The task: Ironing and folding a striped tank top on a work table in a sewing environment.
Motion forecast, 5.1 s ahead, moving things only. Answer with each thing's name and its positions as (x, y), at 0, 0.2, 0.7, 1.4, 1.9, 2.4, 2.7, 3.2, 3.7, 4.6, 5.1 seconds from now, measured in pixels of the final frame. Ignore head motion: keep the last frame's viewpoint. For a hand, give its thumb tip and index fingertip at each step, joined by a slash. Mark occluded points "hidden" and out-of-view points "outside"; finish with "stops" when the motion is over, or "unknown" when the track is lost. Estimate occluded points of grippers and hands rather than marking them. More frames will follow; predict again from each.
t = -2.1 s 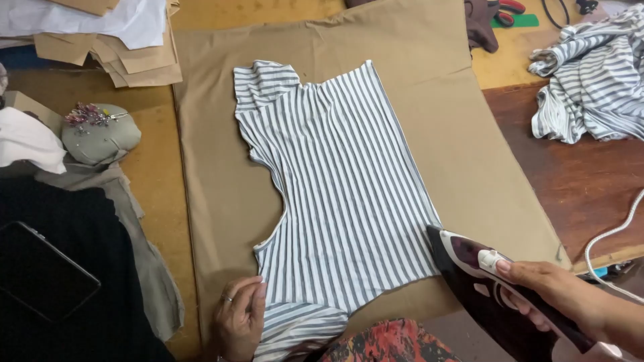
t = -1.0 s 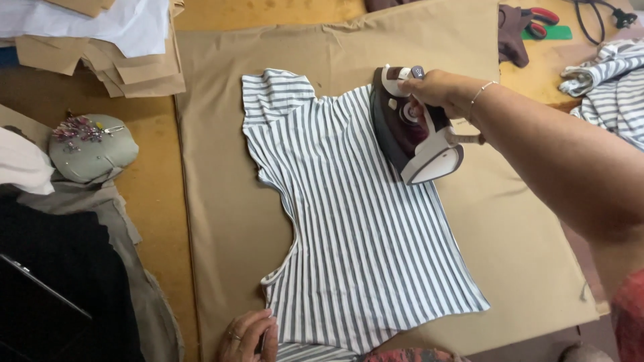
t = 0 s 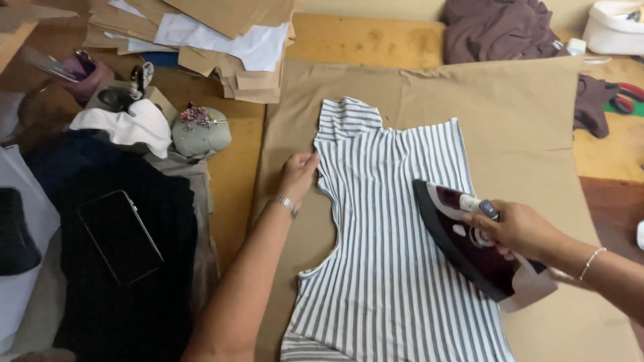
white and grey striped top: (397, 251) (394, 247) (396, 241) (395, 235) (387, 241) (393, 244) (390, 241) (392, 254) (383, 240) stops
purple and white steam iron: (481, 241) (489, 201) (430, 162) (400, 149) (346, 171) (380, 174) (423, 209) (351, 229) (472, 288) (488, 339) (453, 358)
left hand: (318, 155)/(316, 158) (325, 131)/(315, 139) (296, 129)/(298, 141) (315, 182)/(303, 185) (290, 194)/(283, 194) (292, 193)/(281, 194) (301, 204)/(286, 194) (331, 264)/(303, 248) (286, 287)/(285, 280) (295, 344)/(280, 324) (276, 348)/(267, 337)
right hand: (466, 217)/(483, 231) (470, 181)/(494, 184) (415, 160)/(433, 149) (380, 147)/(405, 137) (323, 171)/(339, 155) (356, 167)/(382, 153) (399, 196)/(421, 190) (319, 216)/(357, 210) (451, 270)/(486, 273) (464, 320)/(513, 328) outside/(483, 353)

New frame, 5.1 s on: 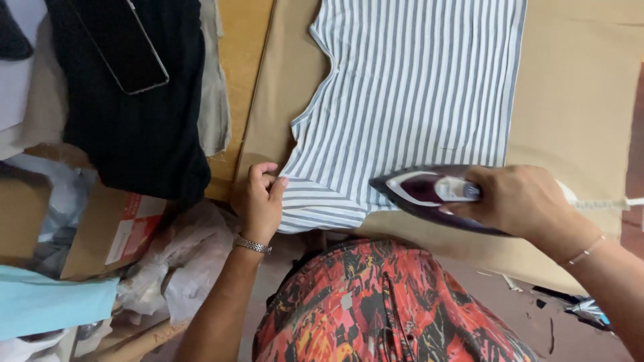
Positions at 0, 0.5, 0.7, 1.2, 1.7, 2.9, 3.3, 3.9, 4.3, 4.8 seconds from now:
white and grey striped top: (408, 90) (412, 88) (411, 91) (412, 89) (417, 84) (414, 89) (413, 87) (412, 73) (412, 92) (410, 109)
purple and white steam iron: (453, 198) (418, 156) (421, 166) (414, 185) (379, 180) (394, 172) (424, 135) (363, 115) (372, 82) (372, 43)
left hand: (283, 178)/(275, 168) (374, 207)/(376, 205) (360, 213)/(363, 224) (312, 226)/(312, 230) (306, 117)/(302, 109) (277, 125)/(273, 121) (303, 112)/(296, 124) (310, 18)/(303, 21) (325, 8)/(324, 1) (324, 8)/(322, 4)
right hand: (448, 207)/(483, 197) (404, 158)/(436, 143) (416, 184)/(409, 141) (408, 200)/(438, 181) (376, 199)/(393, 173) (380, 174)/(403, 161) (402, 132)/(439, 123) (351, 122)/(374, 108) (357, 87)/(380, 69) (350, 33)/(376, 21)

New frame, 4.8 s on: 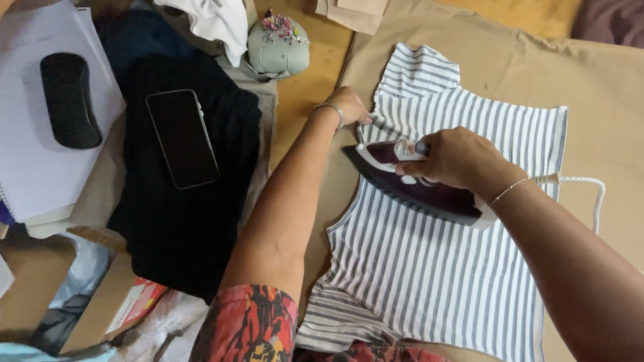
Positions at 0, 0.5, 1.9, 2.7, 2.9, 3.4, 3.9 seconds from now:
purple and white steam iron: (421, 181) (419, 180) (436, 168) (432, 132) (476, 156) (578, 252) outside
left hand: (369, 123)/(367, 118) (366, 124)/(364, 120) (382, 100)/(386, 92) (358, 126)/(366, 126) (361, 127)/(376, 122) (372, 183)/(380, 168) outside/(356, 336)
right hand: (401, 171)/(425, 159) (404, 173)/(425, 157) (421, 160)/(442, 148) (404, 103)/(445, 109) (455, 125)/(493, 136) (566, 214)/(613, 252) outside

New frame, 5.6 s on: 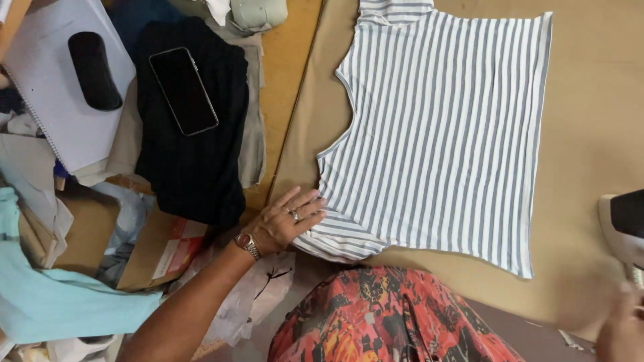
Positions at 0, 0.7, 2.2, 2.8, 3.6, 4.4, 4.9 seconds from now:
white and grey striped top: (438, 136) (436, 132) (439, 98) (439, 97) (441, 100) (443, 101) (437, 100)
left hand: (304, 220)/(324, 214) (330, 229)/(335, 227) (313, 169)/(316, 158) (322, 155)/(313, 157) (383, 146)/(378, 152) (380, 165)/(361, 119) (389, 160)/(378, 117)
right hand: (630, 286)/(617, 302) (519, 260)/(519, 255) (469, 181)/(481, 152) (467, 184)/(481, 152) (369, 113)/(381, 98) (383, 140)/(383, 121) (414, 178)/(432, 135)

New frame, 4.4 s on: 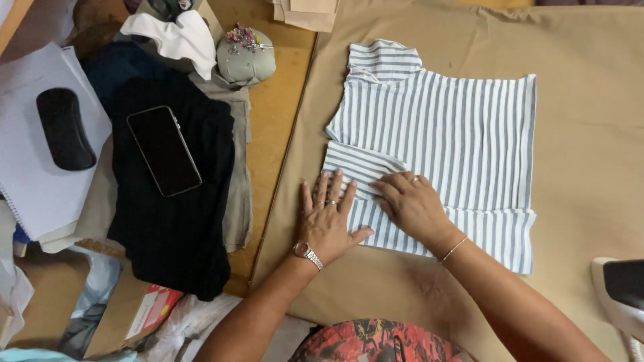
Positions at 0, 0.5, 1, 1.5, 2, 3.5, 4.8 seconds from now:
white and grey striped top: (433, 161) (430, 161) (423, 163) (419, 165) (430, 165) (429, 185) (425, 188)
left hand: (373, 230)/(352, 182) (382, 225)/(369, 182) (393, 222)/(380, 179) (390, 70)/(386, 51) (393, 58)/(391, 53) (352, 103)/(335, 103) (461, 235)/(453, 180)
right hand: (375, 203)/(375, 184) (409, 246)/(425, 201) (475, 215)/(496, 184) (459, 103)/(465, 83) (528, 112)/(531, 110) (380, 199)/(378, 191) (510, 201)/(513, 206)

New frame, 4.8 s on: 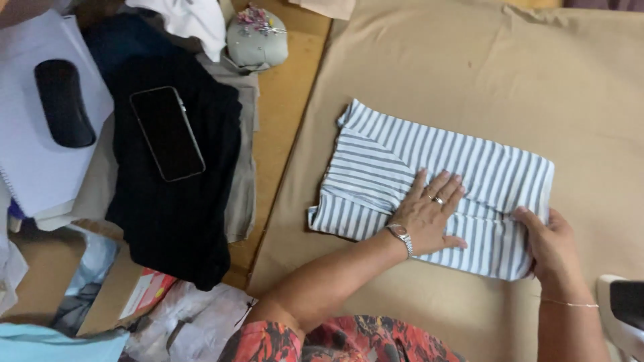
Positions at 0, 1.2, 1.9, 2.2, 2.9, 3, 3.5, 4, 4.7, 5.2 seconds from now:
white and grey striped top: (433, 191) (377, 175) (476, 169) (428, 243) (426, 242) stops
purple and white steam iron: (624, 310) (624, 310) (624, 310) (624, 310) (624, 310) (624, 310) (624, 310) (624, 310) (624, 310) outside
left hand: (468, 243)/(464, 186) (412, 274)/(406, 245) (380, 174)/(405, 182) (351, 240)/(351, 249) (395, 192)/(378, 181) (393, 193)/(377, 184) (436, 249)/(435, 208) (453, 252)/(452, 210) (484, 303)/(496, 246) (475, 313)/(485, 270)
right hand: (520, 211)/(522, 216) (386, 160)/(386, 134) (561, 169)/(565, 164) (475, 317)/(499, 308) (484, 246)/(508, 240) (493, 240)/(510, 237) (426, 257)/(456, 217) (476, 323)/(487, 311) (556, 360)/(566, 356) outside

